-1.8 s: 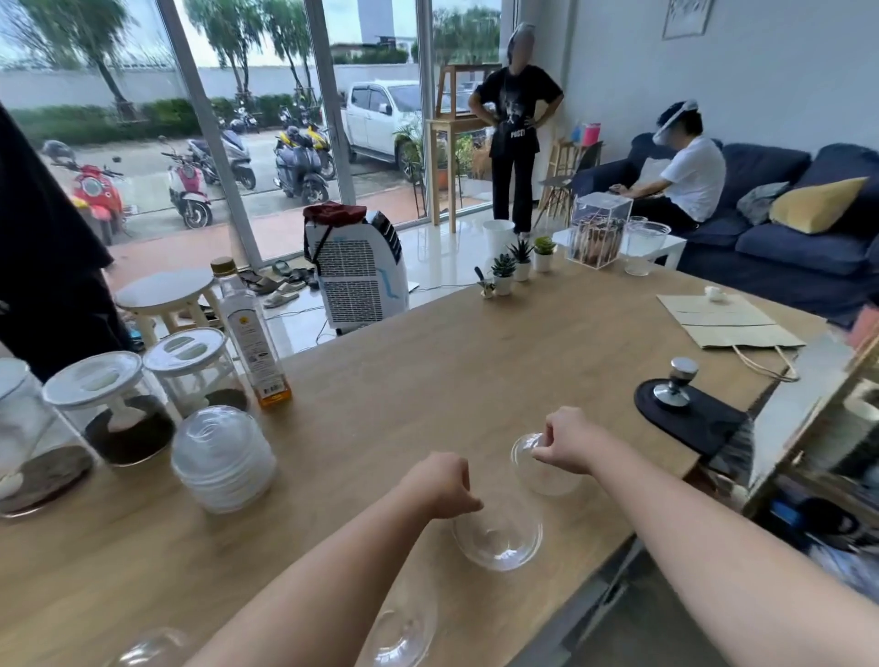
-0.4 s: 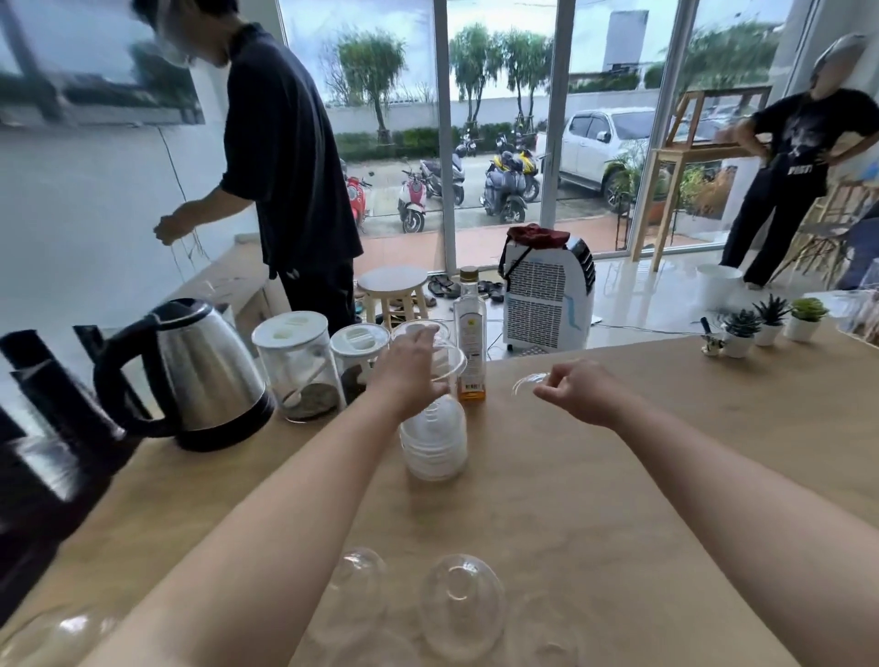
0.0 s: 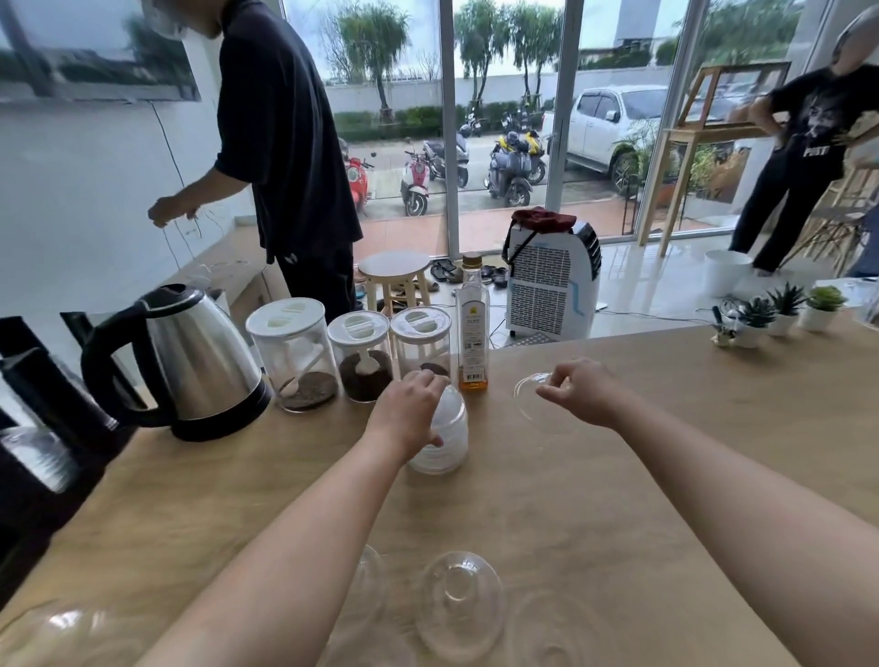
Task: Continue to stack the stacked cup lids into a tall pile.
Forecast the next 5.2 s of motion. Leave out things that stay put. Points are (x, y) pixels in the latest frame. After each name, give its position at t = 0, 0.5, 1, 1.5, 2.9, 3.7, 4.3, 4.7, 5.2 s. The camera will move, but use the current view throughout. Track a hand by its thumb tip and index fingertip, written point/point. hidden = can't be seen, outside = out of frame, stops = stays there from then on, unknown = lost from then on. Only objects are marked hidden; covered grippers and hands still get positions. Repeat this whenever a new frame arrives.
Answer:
clear dome lid: (543, 397) (490, 375) (422, 402) (416, 413) (416, 413) hidden hidden hidden hidden
clear dome lid: (49, 638) (49, 638) (49, 638) (49, 638) (100, 514) (306, 429) (334, 421) (402, 363) (432, 394)
clear dome lid: hidden hidden (261, 573) (261, 573) (228, 488) (426, 395) (428, 399) (427, 399) hidden
left hand: (444, 439)/(447, 372) (420, 393)/(400, 355) (345, 437)/(338, 417) (282, 431)/(275, 414) (118, 500)/(95, 513) (317, 421)/(298, 418) (342, 413)/(325, 410) (408, 365)/(392, 360) (448, 399)/(431, 379)
right hand: (537, 385)/(552, 389) (488, 364)/(503, 369) (413, 402)/(424, 392) (366, 397)/(370, 379) (250, 460)/(258, 464) (462, 390)/(456, 389) (464, 398)/(467, 396) (484, 378)/(481, 378) (498, 393)/(491, 394)

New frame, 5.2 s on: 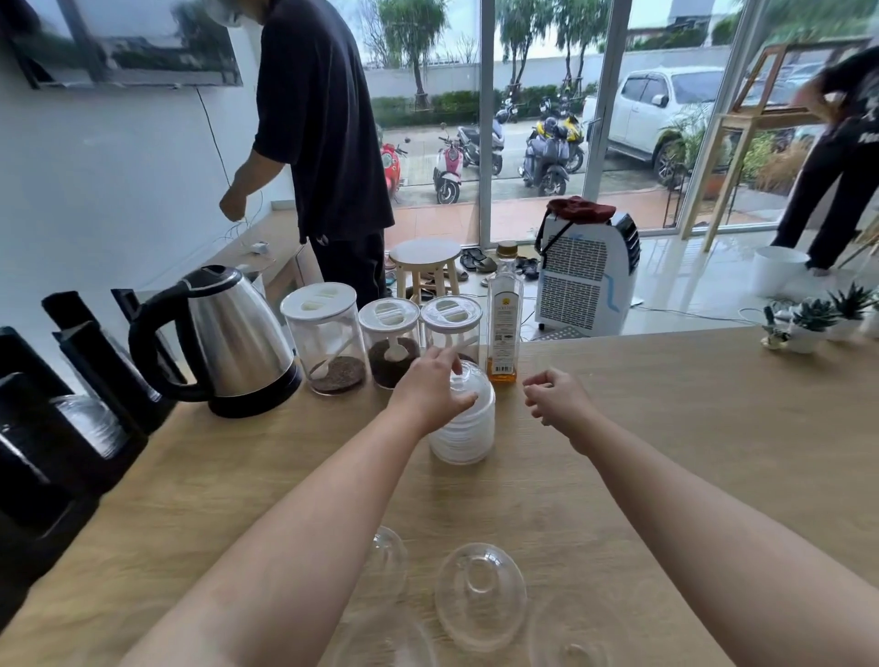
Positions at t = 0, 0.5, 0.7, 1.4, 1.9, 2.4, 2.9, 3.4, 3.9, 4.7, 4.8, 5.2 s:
clear dome lid: (481, 595) (481, 595) (481, 595) (486, 594) (484, 571) (486, 556) (483, 513) (393, 404) (370, 394) (451, 373) (457, 378) (462, 382)
clear dome lid: (580, 637) (580, 637) (580, 637) (605, 626) (591, 539) (581, 498) (575, 460) (472, 366) (450, 390) hidden hidden hidden
left hand: (477, 391)/(461, 370) (483, 447)/(479, 441) (487, 543)/(480, 507) (493, 577)/(501, 537) (489, 543)/(496, 521) (469, 532)/(478, 515) (463, 512)/(471, 502) (388, 405)/(386, 404) (355, 383)/(356, 384) (450, 339)/(421, 366) (455, 348)/(425, 371) (458, 354)/(435, 390)
right hand: (529, 388)/(522, 388) (543, 440)/(544, 443) (558, 531)/(562, 522) (591, 567)/(593, 559) (590, 491)/(591, 493) (580, 466)/(587, 462) (571, 444)/(587, 430) (467, 398)/(475, 337) (446, 418)/(435, 380) (476, 375)/(486, 351) (470, 382)/(480, 356) (477, 393)/(481, 364)

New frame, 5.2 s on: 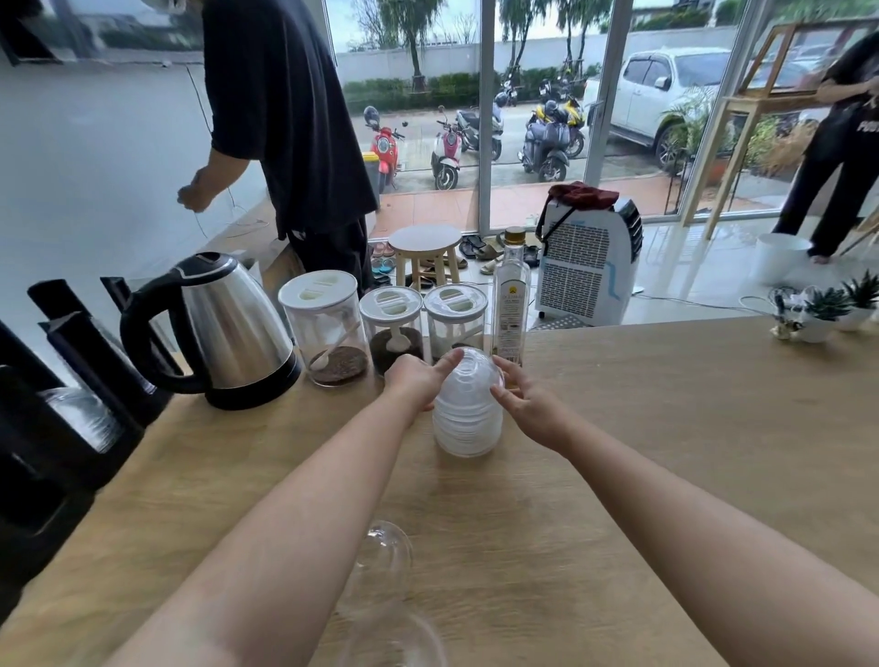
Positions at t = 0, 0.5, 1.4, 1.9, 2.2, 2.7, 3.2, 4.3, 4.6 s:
clear dome lid: (375, 565) (375, 565) (360, 577) (347, 499) (385, 402) (455, 367) (458, 379) hidden hidden
clear dome lid: hidden hidden (108, 659) (142, 561) (233, 472) (351, 344) (373, 354) (464, 368) (465, 371)
left hand: (464, 345)/(440, 382) (375, 357)/(366, 369) (198, 589)/(149, 592) (167, 560)/(169, 525) (238, 440)/(247, 431) (305, 343)/(313, 339) (336, 367)/(343, 363) (429, 372)/(430, 374) (422, 359)/(429, 380)
right hand: (485, 385)/(487, 355) (455, 363)/(457, 359) (365, 588)/(369, 562) (353, 511)/(362, 498) (382, 411)/(398, 399) (439, 374)/(462, 357) (446, 395)/(460, 354) (496, 370)/(496, 369) (501, 363)/(502, 371)

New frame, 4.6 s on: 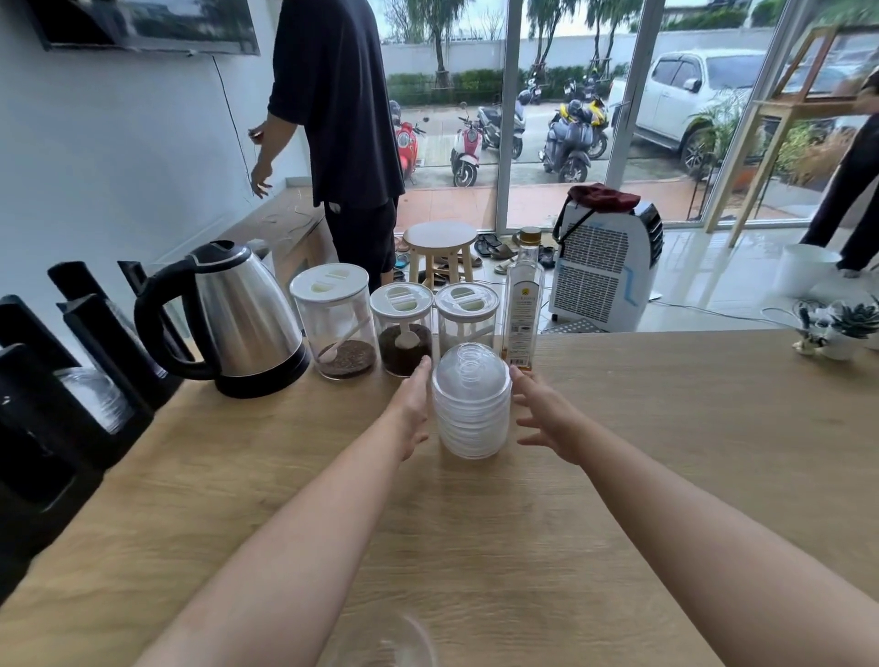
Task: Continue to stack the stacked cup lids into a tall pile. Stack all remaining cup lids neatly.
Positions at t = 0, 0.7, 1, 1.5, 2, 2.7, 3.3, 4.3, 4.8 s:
clear dome lid: outside outside outside outside outside outside (283, 612) (345, 345) (394, 322)
clear dome lid: (385, 644) (385, 644) (385, 644) (385, 644) (385, 644) (387, 586) (390, 559) (436, 328) (468, 340)
left hand: (429, 357)/(436, 379) (429, 357)/(462, 404) (427, 354)/(451, 400) (375, 384)/(377, 392) (249, 627)/(251, 573) outside/(258, 621) (244, 616)/(268, 576) (323, 334)/(324, 349) (374, 298)/(365, 310)
right hand: (509, 366)/(510, 373) (504, 364)/(491, 396) (506, 365)/(495, 396) (487, 359)/(493, 366) (349, 628)/(347, 580) (378, 560)/(381, 560) (386, 530)/(392, 530) (406, 327)/(437, 290) (457, 392)/(446, 325)

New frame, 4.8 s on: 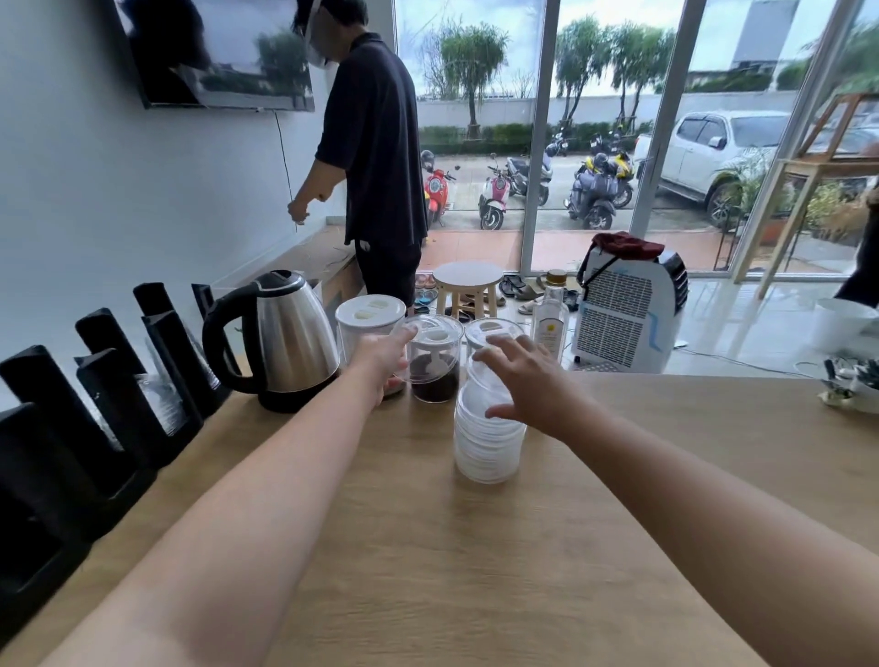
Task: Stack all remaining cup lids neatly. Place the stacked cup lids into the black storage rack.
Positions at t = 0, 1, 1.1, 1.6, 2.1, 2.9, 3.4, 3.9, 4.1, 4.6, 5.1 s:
stack of clear dome lids: (489, 433) (489, 433) (489, 433) (491, 426) (491, 423) (497, 421) (497, 424) (493, 428) (495, 428) (479, 425) (389, 406)
clear dome lid: (427, 349) (468, 358) (485, 361) (493, 393) (492, 393) hidden hidden hidden hidden hidden hidden
clear dome lid: (496, 369) (495, 394) (495, 394) hidden hidden hidden hidden hidden hidden hidden hidden
left hand: (415, 325)/(405, 337) (467, 335)/(446, 349) (482, 342)/(458, 354) (506, 354)/(450, 372) (492, 346)/(480, 390) (455, 391)/(495, 408) (453, 383)/(492, 418) (466, 380)/(486, 427) (467, 382)/(484, 430) (447, 387)/(483, 430) (346, 360)/(394, 407)
right hand: (485, 414)/(478, 353) (534, 389)/(536, 377) (535, 395)/(531, 391) (526, 384)/(517, 393) (512, 381)/(515, 377) (541, 391)/(501, 414) (540, 394)/(499, 423) (531, 392)/(499, 426) (532, 390)/(502, 428) (515, 389)/(484, 432) (428, 364)/(396, 417)

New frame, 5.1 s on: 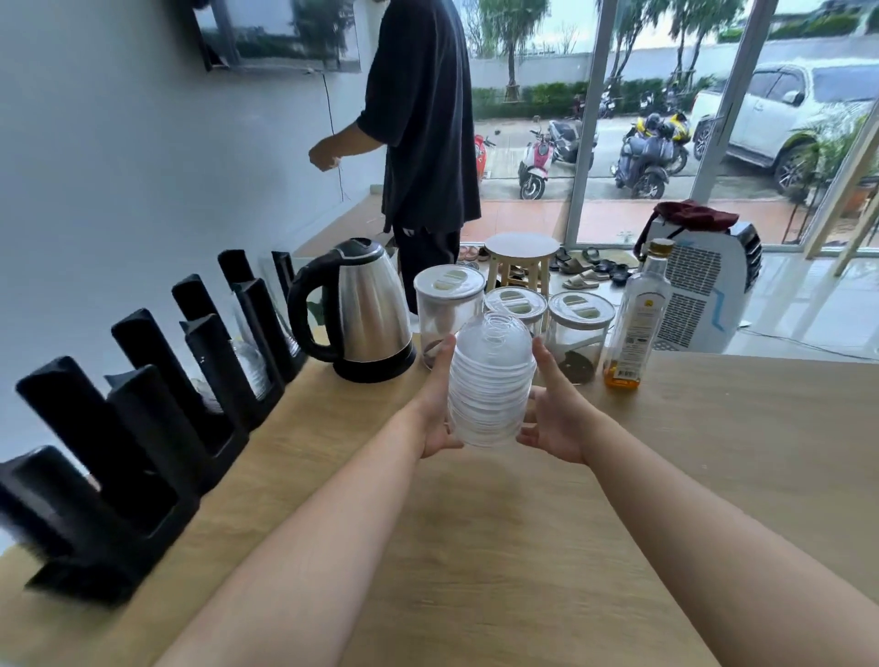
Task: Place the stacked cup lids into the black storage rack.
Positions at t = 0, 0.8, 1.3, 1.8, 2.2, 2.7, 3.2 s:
stack of clear dome lids: (490, 380) (214, 274) (133, 230) (159, 261) (183, 289) (187, 311) (188, 317)
left hand: (452, 331)/(491, 381) (136, 213)/(224, 281) (46, 179)/(148, 231) (107, 214)/(176, 286) (142, 250)/(194, 326) (167, 279)/(152, 319) (168, 286)/(165, 323)
right hand: (534, 338)/(489, 391) (250, 216)/(239, 302) (161, 190)/(164, 218) (181, 221)/(166, 276) (197, 255)/(180, 312) (170, 257)/(214, 309) (181, 290)/(202, 322)

